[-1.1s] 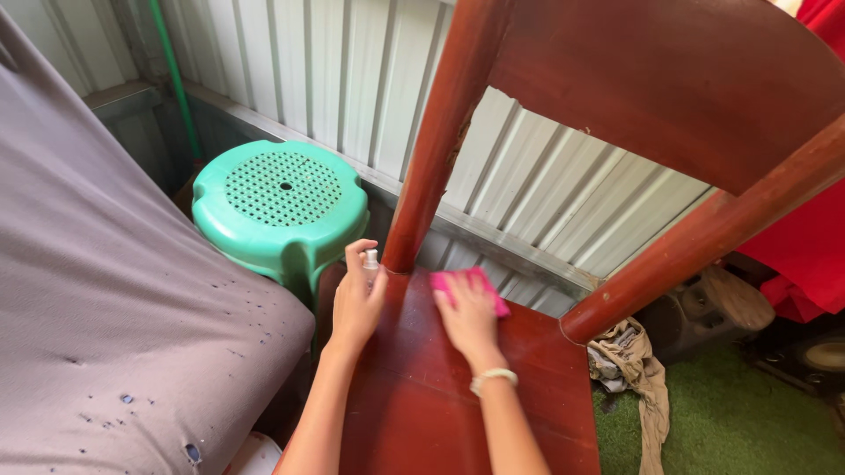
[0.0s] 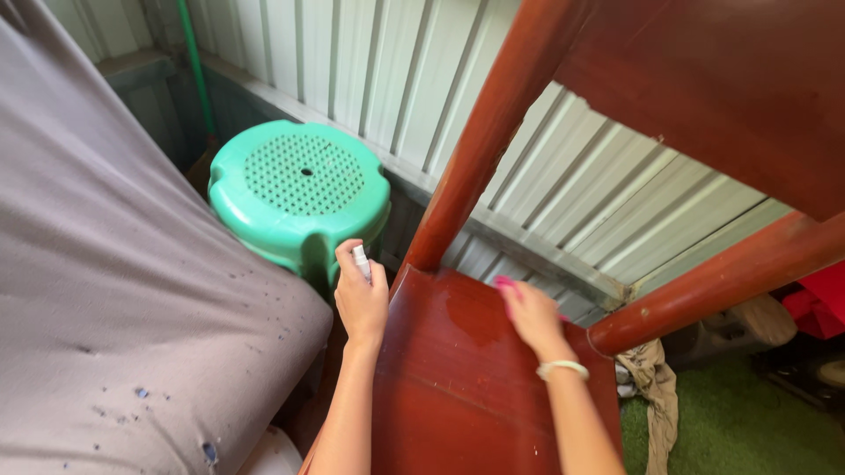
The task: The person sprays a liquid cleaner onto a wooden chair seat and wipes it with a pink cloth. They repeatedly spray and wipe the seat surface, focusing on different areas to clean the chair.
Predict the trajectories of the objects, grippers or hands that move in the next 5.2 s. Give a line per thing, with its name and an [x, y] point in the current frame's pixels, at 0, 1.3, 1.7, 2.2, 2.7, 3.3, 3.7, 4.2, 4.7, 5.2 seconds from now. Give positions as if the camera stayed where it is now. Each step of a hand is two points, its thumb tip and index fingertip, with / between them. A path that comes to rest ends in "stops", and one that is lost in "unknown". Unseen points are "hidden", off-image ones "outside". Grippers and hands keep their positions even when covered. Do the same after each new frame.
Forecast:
small white spray bottle: [362, 264] [368, 270] [366, 267] [367, 262] [385, 262] [360, 267] [352, 266] [336, 268] [329, 272] [329, 271]
pink cloth: [512, 288] [552, 318] [522, 304] [577, 363] [569, 337] [587, 351] [474, 289] [402, 338] [409, 322] [443, 289]
left hand: [372, 264]/[355, 246] [383, 258]/[385, 258] [381, 256]/[381, 260] [382, 255]/[382, 257] [398, 260]/[387, 265] [373, 265]/[365, 271] [362, 262]/[358, 271] [348, 259]/[345, 266] [340, 261]/[337, 271] [340, 266]/[341, 271]
right hand: [504, 289]/[506, 292] [553, 321]/[556, 312] [512, 307]/[518, 293] [563, 381]/[563, 353] [551, 348]/[557, 324] [575, 360]/[575, 342] [475, 319]/[469, 299] [390, 352]/[377, 335] [390, 341]/[383, 328] [437, 286]/[440, 274]

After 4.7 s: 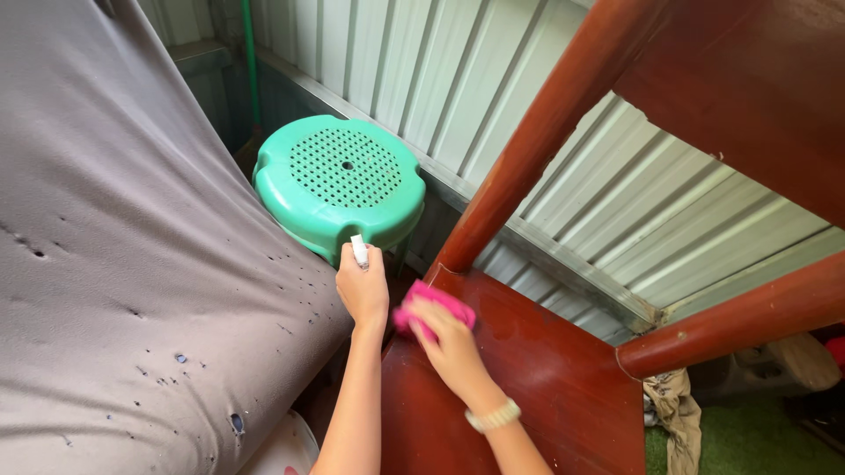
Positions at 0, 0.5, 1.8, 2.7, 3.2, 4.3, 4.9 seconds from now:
small white spray bottle: [360, 253] [361, 252] [409, 268] [408, 266] [409, 269] [547, 328] [550, 333]
pink cloth: [434, 309] [469, 282] [480, 278] [462, 280] [495, 275] [592, 312] [608, 340]
left hand: [372, 243]/[368, 253] [372, 248]/[371, 254] [416, 274]/[404, 276] [416, 270]/[402, 273] [415, 273]/[403, 276] [544, 329]/[538, 323] [544, 340]/[543, 330]
right hand: [414, 325]/[409, 312] [463, 278]/[466, 266] [480, 282]/[473, 267] [455, 296]/[449, 274] [505, 281]/[491, 275] [591, 328]/[600, 306] [605, 362]/[617, 334]

